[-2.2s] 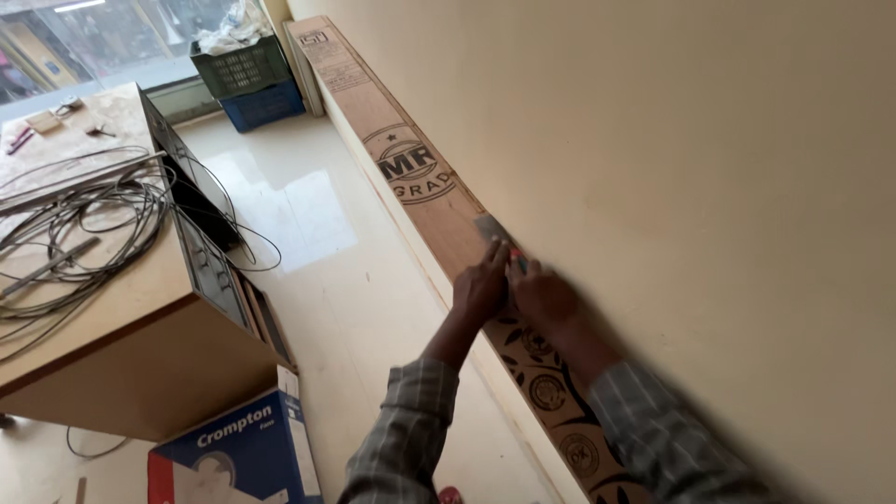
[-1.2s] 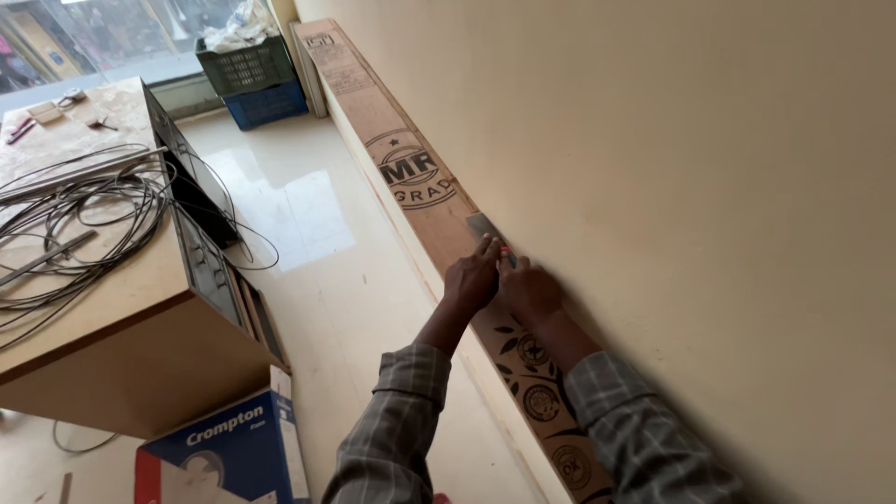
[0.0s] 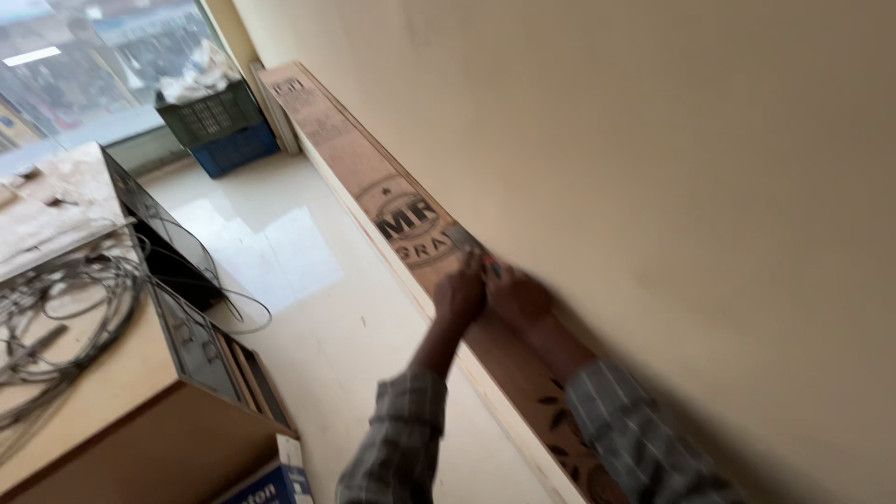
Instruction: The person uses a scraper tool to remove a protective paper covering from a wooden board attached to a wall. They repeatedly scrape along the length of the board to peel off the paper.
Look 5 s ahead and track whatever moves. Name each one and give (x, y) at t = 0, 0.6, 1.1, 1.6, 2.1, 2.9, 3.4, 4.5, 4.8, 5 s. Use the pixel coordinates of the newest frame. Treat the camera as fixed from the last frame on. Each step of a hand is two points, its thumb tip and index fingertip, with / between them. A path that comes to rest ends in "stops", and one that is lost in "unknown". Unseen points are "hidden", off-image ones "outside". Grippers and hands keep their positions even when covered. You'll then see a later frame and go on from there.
metal scraper with blue and red handle: (480, 255) (473, 238) (529, 284) (574, 347) (575, 351) (546, 319) (537, 314) (527, 300) (524, 298) (532, 311)
left hand: (482, 273)/(478, 251) (466, 256)/(468, 230) (521, 306)/(525, 276) (558, 377)/(565, 340) (554, 382)/(561, 343) (539, 353)/(541, 316) (531, 338)/(532, 305) (519, 325)/(524, 294) (518, 322)/(522, 294) (518, 332)/(525, 303)
right hand: (496, 286)/(497, 274) (483, 260)/(483, 250) (556, 318)/(542, 293) (603, 391)/(586, 355) (610, 392)/(585, 358) (572, 364)/(557, 332) (557, 343)/(546, 313) (547, 333)/(535, 304) (549, 329)/(536, 300) (551, 341)/(541, 313)

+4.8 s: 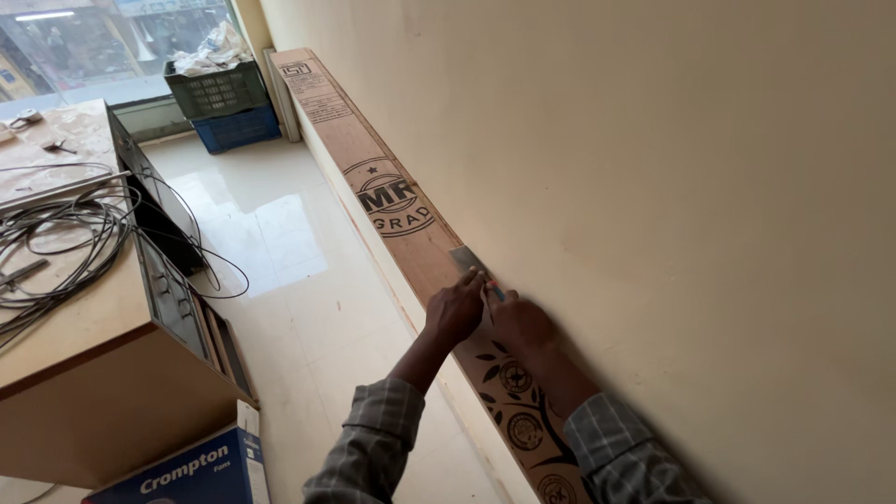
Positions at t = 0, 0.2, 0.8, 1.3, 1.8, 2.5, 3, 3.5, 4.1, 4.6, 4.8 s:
metal scraper with blue and red handle: (483, 279) (489, 292) (486, 267) (469, 249) (475, 254) (476, 248) (487, 249) (504, 282) (492, 245) (496, 261) (502, 279)
left hand: (474, 300)/(482, 275) (474, 309)/(484, 284) (476, 288)/(482, 258) (468, 265)/(467, 243) (465, 270)/(471, 245) (470, 270)/(472, 239) (481, 267)/(482, 242) (492, 302)/(499, 273) (478, 274)/(488, 242) (489, 277)/(495, 252) (482, 298)/(491, 266)
right hand: (502, 309)/(494, 282) (503, 322)/(498, 296) (502, 296)/(499, 284) (479, 275)/(477, 262) (488, 281)/(483, 263) (489, 274)/(485, 260) (506, 277)/(497, 258) (522, 313)/(511, 288) (513, 276)/(501, 254) (521, 296)/(508, 271) (522, 305)/(507, 279)

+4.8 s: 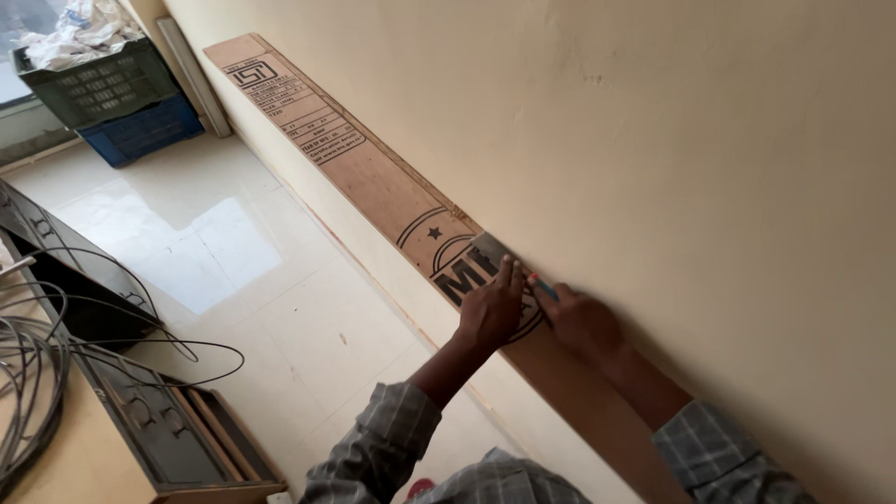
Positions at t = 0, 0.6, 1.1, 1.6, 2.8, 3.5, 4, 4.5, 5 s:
metal scraper with blue and red handle: (522, 272) (482, 245) (499, 251) (484, 240) (478, 242) (480, 234) (480, 242) (490, 231) (471, 220)
left hand: (503, 296)/(506, 258) (484, 268)/(479, 234) (491, 276)/(486, 242) (481, 267)/(481, 234) (475, 257)/(471, 229) (482, 263)/(472, 228) (481, 257)/(472, 227) (483, 250)/(480, 220) (472, 236)/(464, 211)
right hand: (551, 299)/(529, 272) (513, 282)/(498, 256) (522, 280)/(505, 254) (514, 276)/(498, 250) (498, 272)/(486, 246) (500, 270)/(488, 243) (502, 272)/(489, 247) (512, 262)/(497, 236) (493, 250)/(482, 230)

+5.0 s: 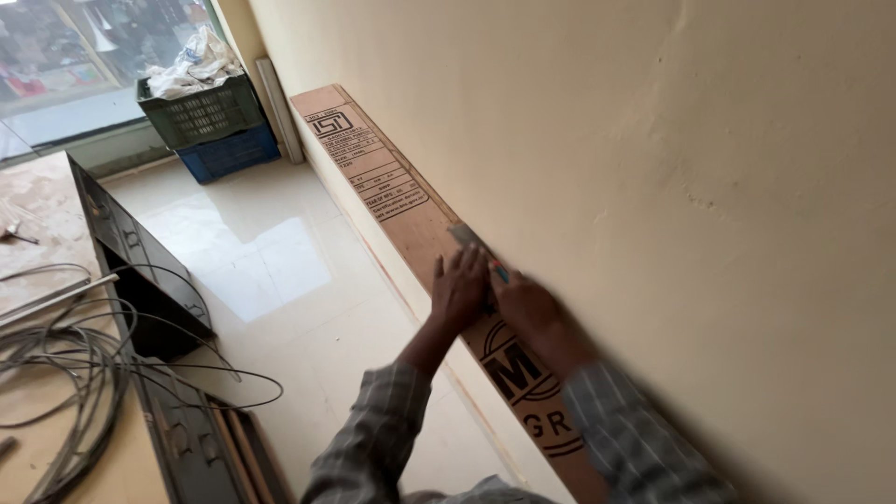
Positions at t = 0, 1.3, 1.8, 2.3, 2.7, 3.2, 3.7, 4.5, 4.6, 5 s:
metal scraper with blue and red handle: (486, 258) (484, 244) (494, 237) (495, 244) (496, 244) (491, 245) (492, 243) (498, 246) (500, 248) (501, 256)
left hand: (485, 273)/(480, 248) (480, 264)/(478, 243) (497, 264)/(499, 243) (494, 266)/(499, 243) (500, 267)/(496, 239) (503, 271)/(493, 236) (506, 279)/(495, 239) (506, 288)/(502, 244) (505, 288)/(501, 251) (502, 290)/(498, 251)
right hand: (505, 289)/(496, 268) (503, 277)/(493, 254) (515, 270)/(507, 247) (515, 264)/(513, 245) (514, 269)/(516, 246) (505, 277)/(512, 255) (505, 273)/(510, 250) (512, 278)/(512, 252) (510, 273)/(510, 248) (493, 303)/(487, 278)

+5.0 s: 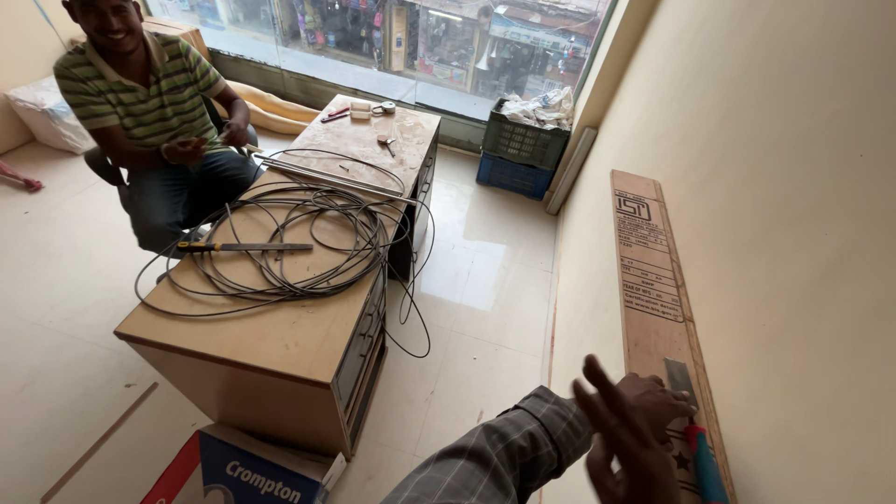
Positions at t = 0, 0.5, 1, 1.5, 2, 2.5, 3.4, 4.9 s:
metal scraper with blue and red handle: (693, 424) (684, 401) (687, 412) (698, 468) outside outside outside outside
left hand: (669, 454)/(692, 417) (664, 442)/(689, 404) (661, 455)/(688, 405) outside/(716, 482) outside outside outside outside
right hand: (643, 457)/(653, 430) (661, 466)/(670, 437) (681, 466)/(689, 436) outside/(612, 493) outside outside outside outside

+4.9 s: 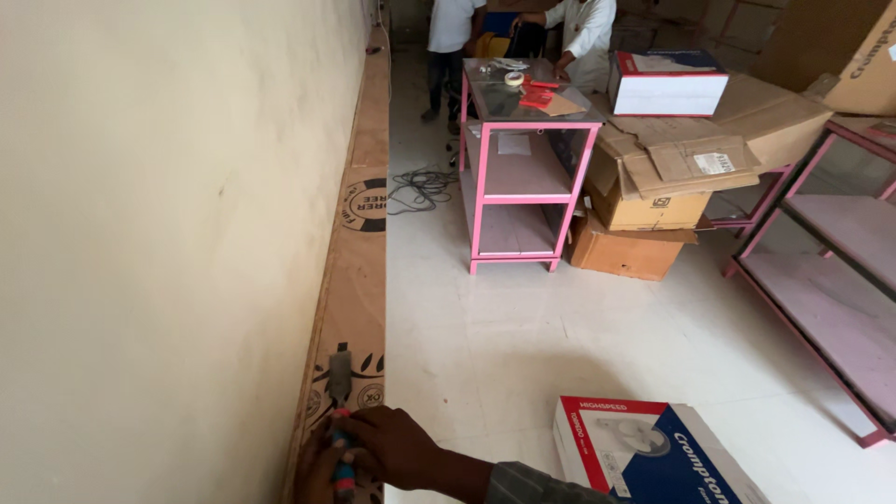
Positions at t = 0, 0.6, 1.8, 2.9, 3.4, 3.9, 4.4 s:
metal scraper with blue and red handle: (340, 409) (340, 399) (338, 397) (329, 396) (317, 415) (318, 409) (318, 406)
right hand: (347, 458)/(338, 420) (352, 455)/(346, 419) (461, 208)/(494, 162) (417, 279)/(382, 237) (336, 430)/(313, 401) (341, 443)/(307, 393) (343, 447)/(308, 387)

